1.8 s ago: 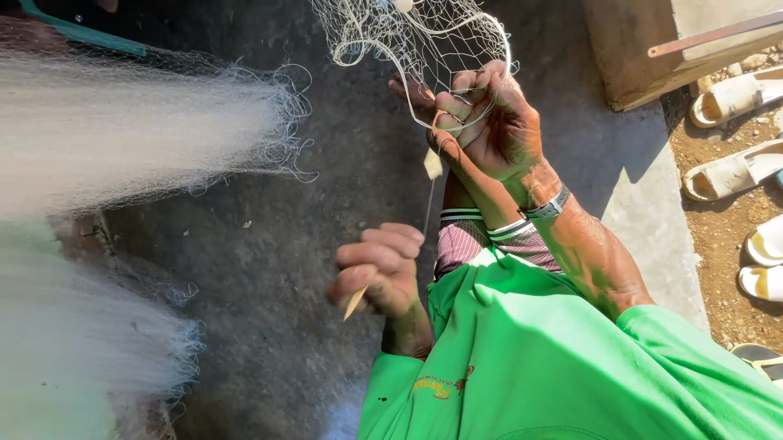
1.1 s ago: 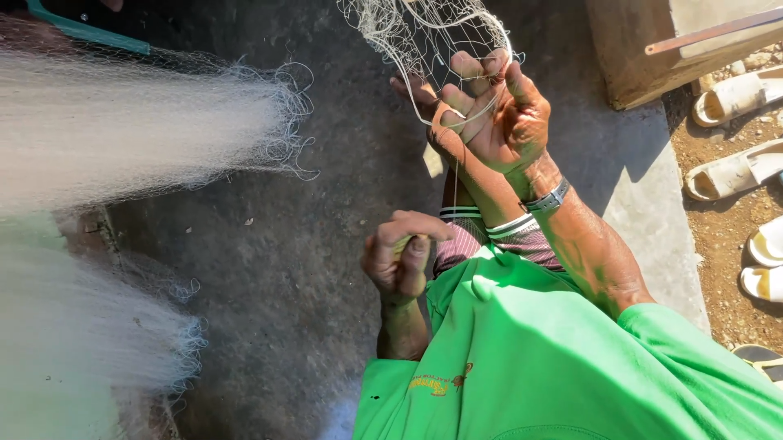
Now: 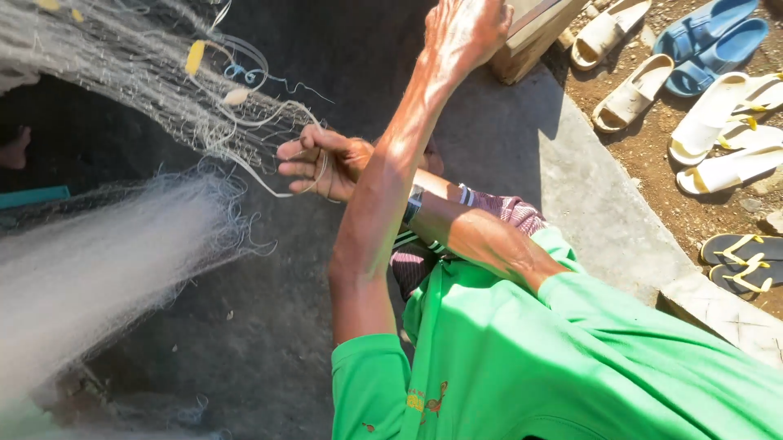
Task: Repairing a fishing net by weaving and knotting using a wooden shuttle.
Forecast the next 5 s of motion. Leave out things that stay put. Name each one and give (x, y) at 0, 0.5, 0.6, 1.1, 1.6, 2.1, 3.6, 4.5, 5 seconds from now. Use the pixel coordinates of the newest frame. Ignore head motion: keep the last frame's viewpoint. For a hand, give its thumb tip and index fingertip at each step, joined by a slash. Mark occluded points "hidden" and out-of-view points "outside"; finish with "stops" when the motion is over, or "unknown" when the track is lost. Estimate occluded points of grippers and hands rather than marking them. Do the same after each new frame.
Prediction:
white fishing net with edge cord: (239, 122) (313, 107) (317, 113) (308, 110) (299, 128) (309, 131) (333, 80) (316, 78) (316, 91)
thin rusty cutting blade: (529, 17) (432, 84) (410, 99) (290, 183) (312, 170) (300, 185) hidden hidden (464, 268)
left hand: (495, 18)/(488, 9) outside (608, 3)/outside (290, 199)/(293, 181) (325, 163)/(311, 170) (295, 197)/(318, 193) (509, 281)/(491, 293) (438, 253)/(447, 238) (420, 243)/(402, 235)
right hand: (355, 100)/(349, 110) (373, 115)/(364, 125) (374, 113)/(368, 123) (351, 131)/(351, 137) (342, 160)/(343, 160) (349, 160)/(346, 157) (376, 104)/(375, 97) (374, 120)/(381, 108) (373, 139)/(380, 123)

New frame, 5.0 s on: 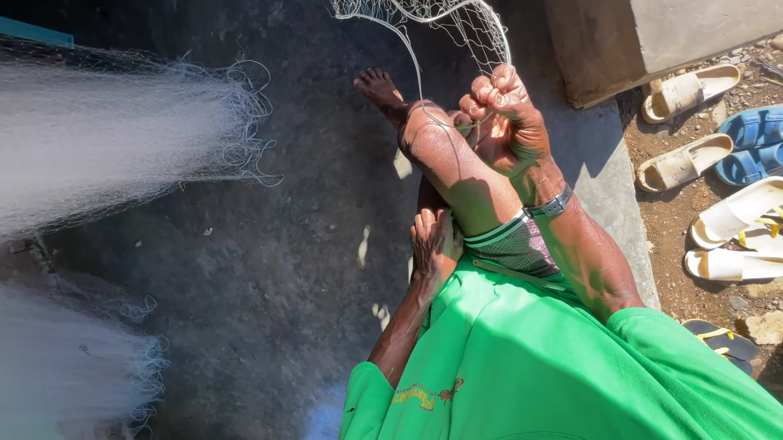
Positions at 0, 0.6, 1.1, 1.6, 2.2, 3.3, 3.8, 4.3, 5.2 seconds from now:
wooden netting shuttle: hidden (375, 191) (304, 254) (319, 180) (284, 218) (323, 205) (380, 180) (442, 143) (429, 180)
white fishing net with edge cord: (450, 24) (415, 52) (353, 69) (388, 87) (395, 85) (416, 56) (475, 11) (514, 34) (536, 32)
left hand: (457, 230)/(442, 215) (380, 172)/(388, 163) (316, 203)/(346, 208) (400, 143)/(408, 138) (350, 168)/(358, 169) (385, 156)/(391, 156) (420, 147)/(437, 139) (447, 138)/(458, 115) (417, 181)/(427, 171)
right hand: (490, 104)/(502, 89) (450, 121)/(465, 111) (451, 81)/(449, 89) (428, 132)/(432, 132) (463, 83)/(458, 92) (471, 96)/(461, 90) (561, 66)/(551, 65) (545, 76)/(542, 74) (546, 68)/(551, 70)

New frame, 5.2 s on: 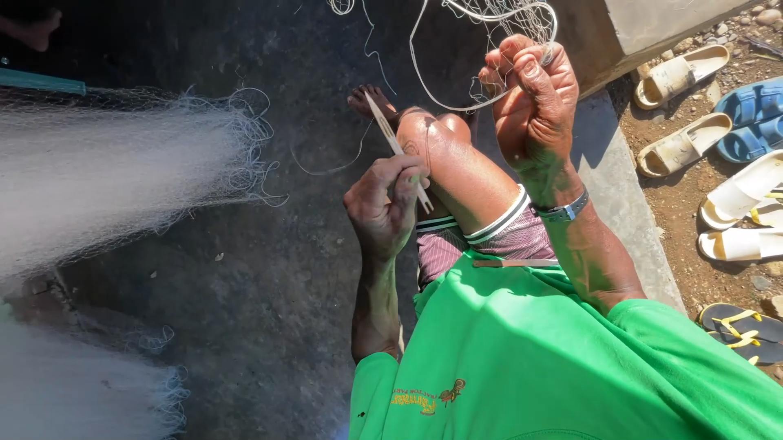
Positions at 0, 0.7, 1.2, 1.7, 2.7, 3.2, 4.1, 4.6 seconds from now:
wooden netting shuttle: (399, 152) (420, 138) (460, 143) (466, 142) (389, 85) (360, 79) (324, 75) (303, 82)
white fishing net with edge cord: (508, 27) (488, 41) (483, 35) (482, 49) (439, 68) (437, 72) (433, 77) (432, 78)
left hand: (407, 176)/(417, 167) (424, 156)/(425, 150) (452, 161)/(450, 156) (456, 160)/(455, 159) (364, 67)/(370, 72) (317, 55)/(329, 46) (279, 57)/(294, 60) (259, 65)/(276, 66)
right hand: (521, 60)/(526, 62) (515, 65)/(519, 71) (510, 76)/(513, 77) (514, 82)/(512, 87) (479, 93)/(479, 100) (473, 90)/(473, 102) (460, 128)/(465, 100) (465, 127)/(462, 103)

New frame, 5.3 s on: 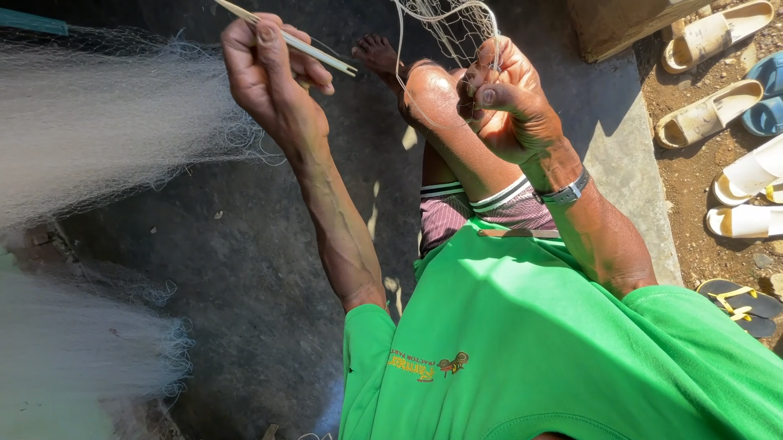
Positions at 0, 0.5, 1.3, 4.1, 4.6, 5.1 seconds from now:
wooden netting shuttle: (289, 39) (421, 110) (478, 148) hidden (425, 137) (428, 127)
white fishing net with edge cord: (455, 24) (437, 42) (445, 38) (434, 50) (456, 44) (459, 48)
left hand: (269, 33)/(286, 34) (417, 112)/(413, 114) (465, 157)/(473, 150) unknown
right hand: (480, 92)/(485, 62) (457, 104)/(471, 84) (454, 97)/(484, 77) (443, 122)/(476, 107) (460, 107)/(489, 87) (450, 108)/(489, 92)

